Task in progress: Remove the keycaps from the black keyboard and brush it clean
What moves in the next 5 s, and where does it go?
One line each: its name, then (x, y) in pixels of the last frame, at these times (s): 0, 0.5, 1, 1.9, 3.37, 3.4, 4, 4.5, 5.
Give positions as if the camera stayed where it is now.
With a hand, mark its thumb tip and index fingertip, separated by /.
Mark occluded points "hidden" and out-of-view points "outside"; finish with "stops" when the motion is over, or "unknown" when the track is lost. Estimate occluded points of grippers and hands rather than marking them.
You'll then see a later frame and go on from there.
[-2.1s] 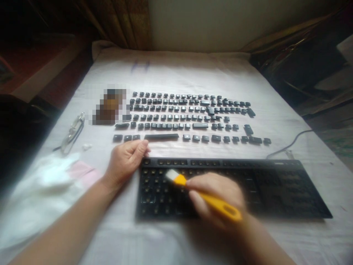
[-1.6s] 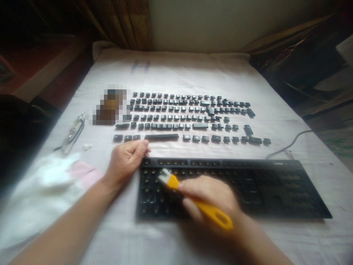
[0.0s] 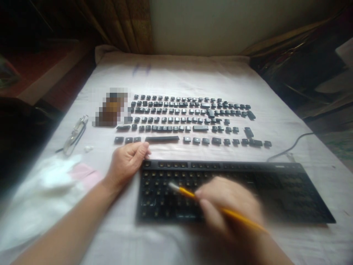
yellow cleaning brush: (215, 207) (224, 185) (213, 184) (209, 187) (211, 188) (210, 188) (204, 191) (206, 189) (201, 192)
right hand: (205, 198)/(198, 208) (209, 181)/(204, 182) (203, 180)/(196, 181) (200, 183)/(194, 185) (202, 183)/(195, 186) (202, 183)/(194, 186) (197, 187)/(188, 188) (200, 186)/(190, 188) (195, 188)/(185, 189)

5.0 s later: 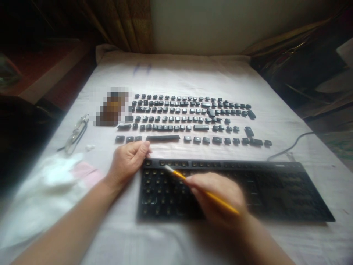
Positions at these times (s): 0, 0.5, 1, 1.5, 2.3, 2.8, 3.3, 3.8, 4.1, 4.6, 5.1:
yellow cleaning brush: (202, 189) (203, 187) (201, 191) (201, 188) (231, 175) (218, 179) (219, 177) (225, 180) (214, 181) (216, 185) (211, 183)
right hand: (196, 186)/(186, 187) (199, 185)/(188, 186) (197, 187)/(187, 187) (195, 186)/(186, 186) (218, 172)/(213, 171) (209, 176)/(203, 177) (211, 175)/(205, 176) (212, 179)/(204, 179) (206, 179)/(199, 181) (207, 182)/(200, 185) (204, 180)/(196, 183)

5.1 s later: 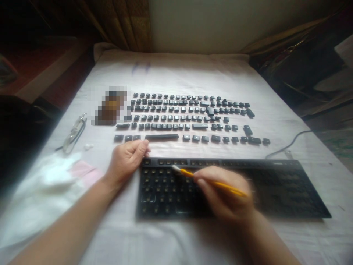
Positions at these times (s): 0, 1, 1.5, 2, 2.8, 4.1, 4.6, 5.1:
yellow cleaning brush: (210, 181) (209, 184) (207, 181) (239, 175) (222, 175) (218, 179) (220, 179) (215, 183)
right hand: (203, 179)/(194, 182) (202, 180)/(194, 183) (201, 179)/(194, 182) (225, 171)/(217, 170) (212, 173)/(206, 175) (209, 177)/(202, 179) (212, 176)/(204, 178) (203, 178)/(195, 180)

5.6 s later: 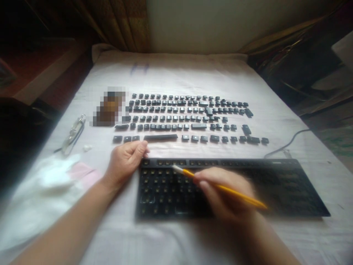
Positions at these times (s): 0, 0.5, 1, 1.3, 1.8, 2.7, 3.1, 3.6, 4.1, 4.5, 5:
yellow cleaning brush: (219, 187) (214, 183) (212, 188) (218, 185) (210, 186) (205, 188) (220, 186) (211, 183) (221, 179) (215, 182) (236, 175)
right hand: (204, 180)/(195, 184) (202, 179)/(194, 183) (201, 182)/(191, 185) (204, 179)/(195, 182) (198, 181)/(190, 184) (196, 183)/(187, 185) (205, 181)/(195, 182) (200, 179)/(191, 181) (208, 175)/(200, 177) (203, 178)/(193, 179) (218, 171)/(209, 173)

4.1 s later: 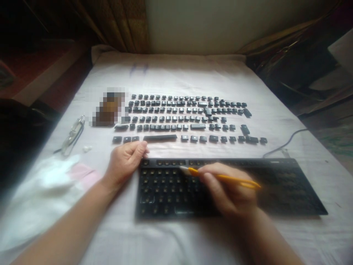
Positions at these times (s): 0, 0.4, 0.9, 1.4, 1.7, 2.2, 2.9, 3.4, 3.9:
yellow cleaning brush: (220, 177) (214, 181) (235, 173) (226, 174) (223, 176) (229, 174) (223, 177) (224, 174) (222, 177)
right hand: (208, 174)/(199, 176) (202, 177)/(193, 178) (217, 170)/(208, 172) (211, 171)/(205, 175) (210, 173)/(202, 177) (213, 172)/(206, 174) (210, 174)/(201, 178) (211, 172)/(204, 176) (208, 174)/(201, 180)

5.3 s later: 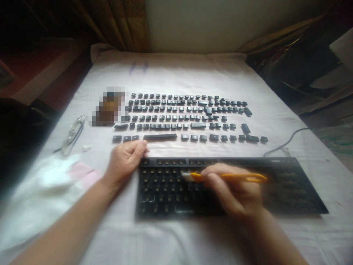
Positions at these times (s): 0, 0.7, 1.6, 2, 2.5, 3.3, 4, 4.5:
yellow cleaning brush: (224, 177) (218, 177) (217, 176) (217, 177) (218, 175) (248, 168) (222, 170) (231, 174)
right hand: (210, 176)/(203, 179) (206, 176)/(198, 181) (206, 174)/(199, 180) (206, 176)/(199, 183) (206, 174)/(199, 179) (227, 163)/(220, 165) (210, 168)/(204, 174) (213, 172)/(206, 176)

